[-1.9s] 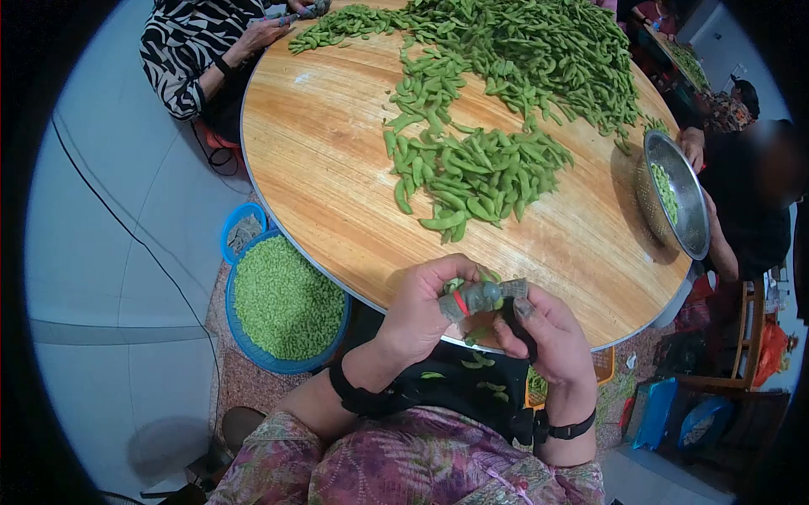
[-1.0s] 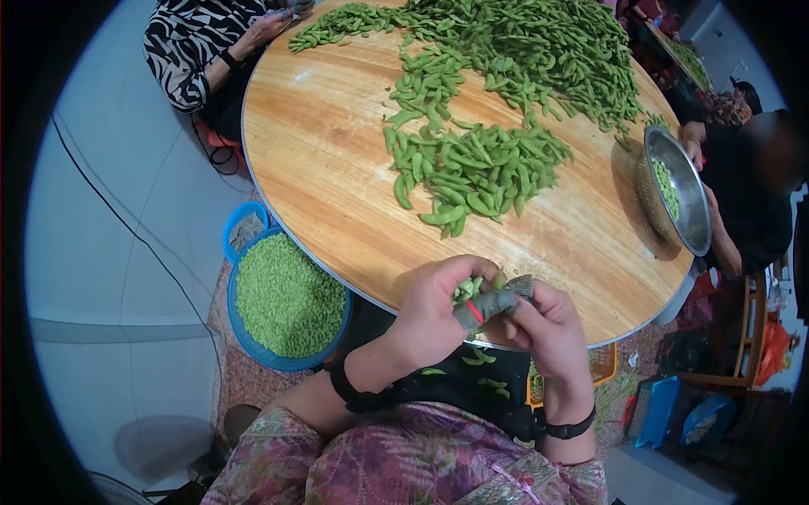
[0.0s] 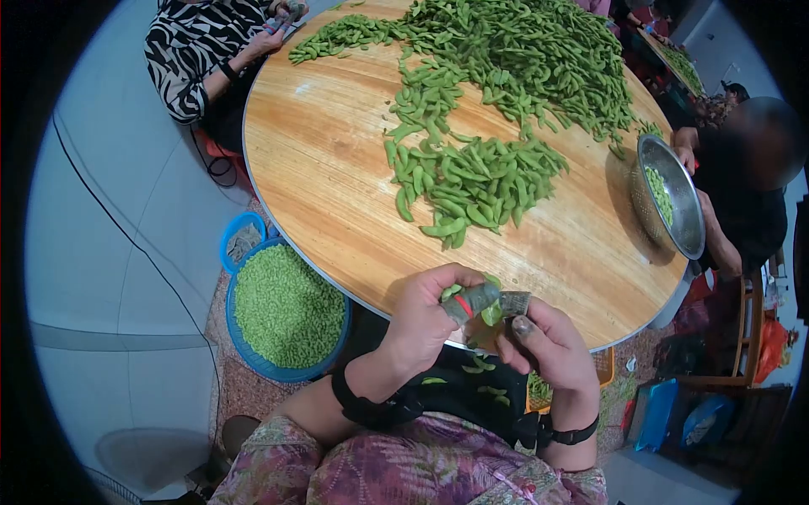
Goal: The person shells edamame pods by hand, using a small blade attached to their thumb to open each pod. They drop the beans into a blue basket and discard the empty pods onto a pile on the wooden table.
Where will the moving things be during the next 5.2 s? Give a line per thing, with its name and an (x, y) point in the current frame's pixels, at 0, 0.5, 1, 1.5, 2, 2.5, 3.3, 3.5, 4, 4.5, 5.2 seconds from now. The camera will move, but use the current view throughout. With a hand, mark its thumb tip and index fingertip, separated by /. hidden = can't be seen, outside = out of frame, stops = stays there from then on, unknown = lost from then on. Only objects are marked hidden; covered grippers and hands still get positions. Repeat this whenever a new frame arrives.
green edamame pod: (493, 309) (495, 334) (487, 362) hidden hidden hidden hidden hidden hidden hidden hidden
green edamame pod: (490, 280) (490, 280) (490, 280) (490, 313) (481, 321) (486, 280) (497, 302) (501, 307) (498, 285) (473, 312) hidden
handful of shelled beans: (451, 292) (464, 313) (421, 309) (431, 306) (441, 302) (461, 287) (458, 291) (466, 296) (476, 322) (415, 298) hidden
left hand: (486, 301)/(486, 288) (499, 336)/(495, 318) (446, 319)/(455, 307) (478, 312)/(493, 294) (478, 300)/(474, 292) (503, 305)/(493, 279) (481, 300)/(477, 289) (481, 302)/(484, 290) (487, 307)/(504, 302) (437, 305)/(443, 291) (258, 272)/(254, 265)
right hand: (512, 317)/(501, 330) (501, 331)/(494, 338) (502, 339)/(495, 331) (506, 308)/(496, 315) (498, 318)/(484, 330) (502, 297)/(494, 301) (508, 290)/(509, 290) (510, 295)/(509, 296) (516, 284)/(525, 276) (501, 307)/(497, 302) (451, 228)/(461, 227)

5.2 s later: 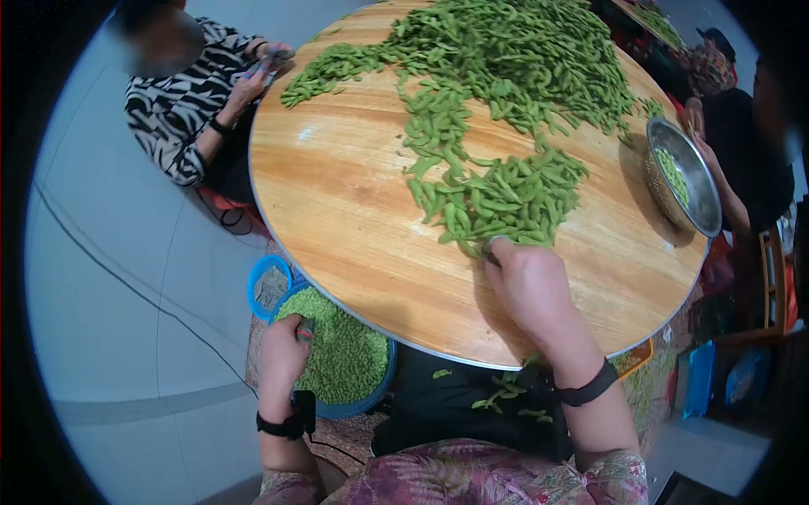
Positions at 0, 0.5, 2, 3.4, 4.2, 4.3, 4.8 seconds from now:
green edamame pod: hidden (534, 294) (543, 316) (542, 314) (544, 334) (545, 331) hidden
left hand: (303, 330)/(298, 324) (519, 303)/(534, 287) (535, 287)/(541, 308) (531, 323)/(539, 314) (549, 313)/(551, 309) (547, 311)/(550, 307) (560, 333)/(559, 331)
right hand: (494, 264)/(502, 261) (544, 311)/(542, 303) (562, 325)/(550, 332) (553, 324)/(547, 333) (555, 332)/(548, 332) (558, 332)/(549, 338) (570, 344)/(561, 360)

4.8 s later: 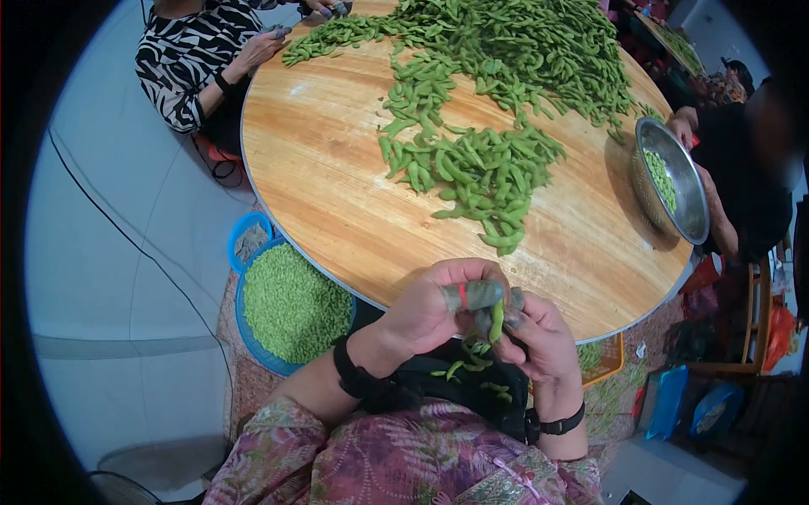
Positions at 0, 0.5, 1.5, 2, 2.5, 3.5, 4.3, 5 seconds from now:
green edamame pod: (497, 319) (499, 288) (511, 339) (499, 328) (476, 333) hidden hidden hidden
green edamame pod: hidden hidden hidden hidden hidden (499, 237) (490, 276) (492, 287)
handful of shelled beans: hidden (467, 276) (466, 293) (466, 301) (460, 284) hidden hidden hidden
left hand: (496, 293)/(497, 293) (501, 285)/(497, 271) (495, 317)/(499, 306) (497, 315)/(501, 303) (437, 242)/(481, 251) (299, 292)/(297, 278) (495, 280)/(501, 276) (495, 307)/(490, 280)
right hand: (510, 310)/(498, 327) (510, 292)/(500, 299) (517, 325)/(505, 334) (507, 320)/(504, 325) (500, 345)/(501, 337) (522, 257)/(525, 234) (515, 305)/(501, 319) (507, 306)/(501, 313)

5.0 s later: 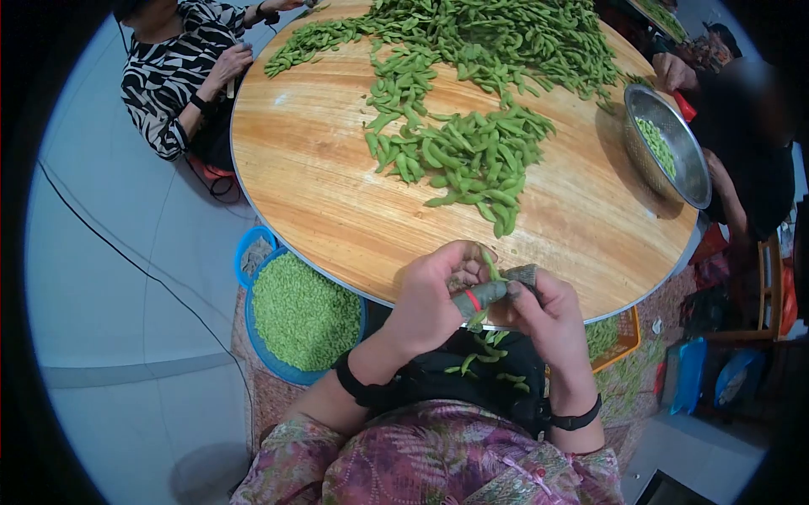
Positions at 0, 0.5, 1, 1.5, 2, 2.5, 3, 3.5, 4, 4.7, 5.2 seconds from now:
green edamame pod: (492, 270) (505, 268) (508, 246) (501, 271) (499, 310) (498, 302) (508, 433) hidden hidden hidden hidden
green edamame pod: hidden hidden hidden hidden hidden hidden hidden (501, 245) (504, 271) (498, 288) (496, 276)
handful of shelled beans: hidden hidden hidden (485, 275) (467, 285) hidden hidden hidden (470, 261) (472, 285) hidden
left hand: (497, 290)/(489, 262) (497, 293)/(504, 264) (510, 269)/(520, 240) (511, 280)/(512, 261) (496, 306)/(501, 284) (481, 304)/(482, 279) (444, 278)/(451, 267) (499, 262)/(502, 240) (496, 262)/(499, 257) (495, 308)/(497, 273) (499, 288)/(504, 262)
right hand: (510, 288)/(505, 297) (512, 282)/(513, 273) (516, 267)/(519, 261) (524, 280)/(529, 276) (505, 290)/(505, 292) (504, 274)/(501, 282) (507, 265)/(518, 259) (517, 259)/(530, 251) (528, 282)/(513, 297) (517, 297)/(506, 303) (510, 295)/(508, 287)

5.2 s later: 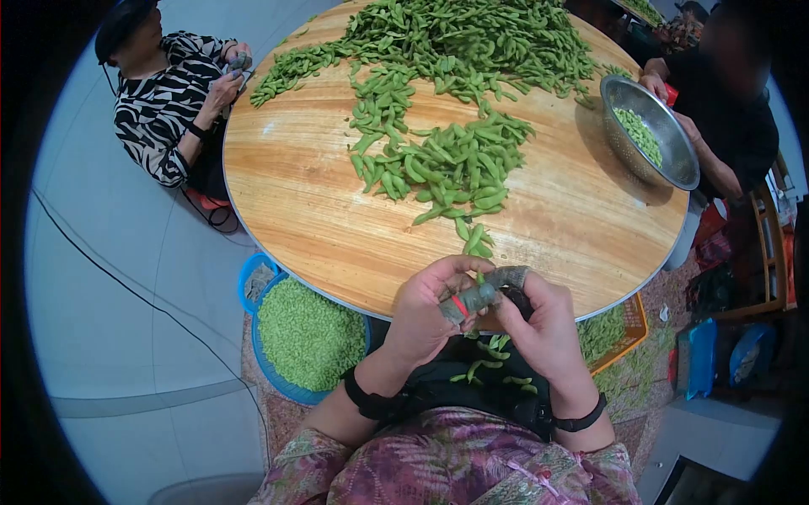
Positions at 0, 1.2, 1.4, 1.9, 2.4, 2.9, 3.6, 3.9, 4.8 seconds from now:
green edamame pod: hidden (475, 255) (485, 291) (505, 332) hidden hidden hidden hidden hidden
green edamame pod: hidden hidden hidden hidden (501, 271) (482, 279) (448, 295) (427, 271) hidden
green edamame pod: hidden hidden hidden hidden hidden hidden (468, 248) (459, 238) (457, 294)
handful of shelled beans: hidden (423, 292) (437, 291) (452, 306) hidden hidden (422, 299) hidden hidden
left hand: (485, 292)/(489, 266) (418, 263)/(427, 257) (461, 291)/(465, 278) (480, 314)/(482, 288) (485, 287)/(488, 265) (472, 285)/(463, 270) (455, 300)/(456, 290) (430, 283)/(433, 261) (461, 289)/(461, 278)
right hand: (497, 297)/(495, 290) (482, 279)/(498, 274) (491, 272)/(499, 270) (492, 302)/(487, 296) (511, 280)/(503, 285) (509, 287)/(493, 302) (464, 301)/(455, 307) (475, 252)/(476, 252) (488, 299)/(478, 316)

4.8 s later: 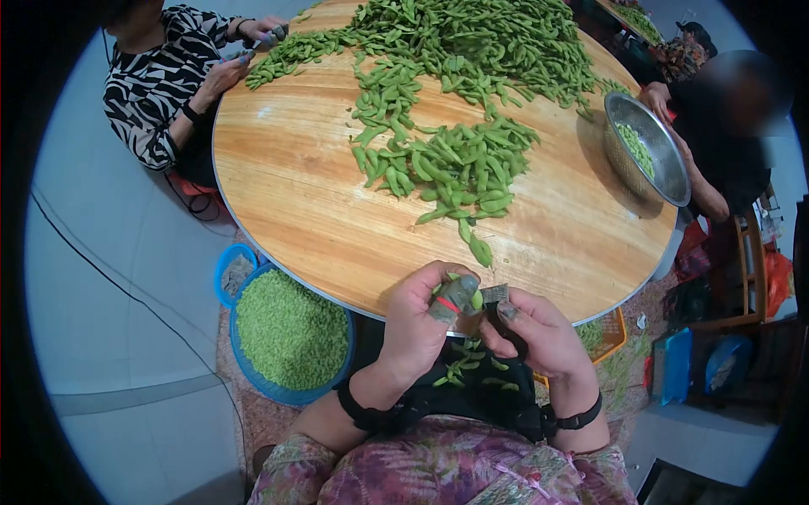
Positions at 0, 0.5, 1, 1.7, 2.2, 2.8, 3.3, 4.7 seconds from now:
green edamame pod: (474, 298) (488, 315) (474, 291) (478, 323) hidden hidden hidden hidden
green edamame pod: (482, 251) (482, 251) (482, 251) (482, 251) (495, 243) (502, 261) (510, 288) (493, 323)
handful of shelled beans: hidden hidden hidden (437, 297) (435, 289) (456, 257) hidden (457, 310)
left hand: (473, 293)/(472, 281) (486, 318)/(490, 306) (468, 306)/(471, 280) (449, 304)/(461, 291) (461, 294)/(464, 275) (486, 266)/(490, 244) (500, 282)/(504, 283) (488, 319)/(492, 305)
right hand: (500, 303)/(489, 321) (502, 315)/(488, 319) (495, 305)/(487, 310) (490, 313)/(490, 309) (503, 262)/(513, 257) (524, 268)/(508, 282) (522, 284)/(510, 294) (505, 292)/(497, 301)

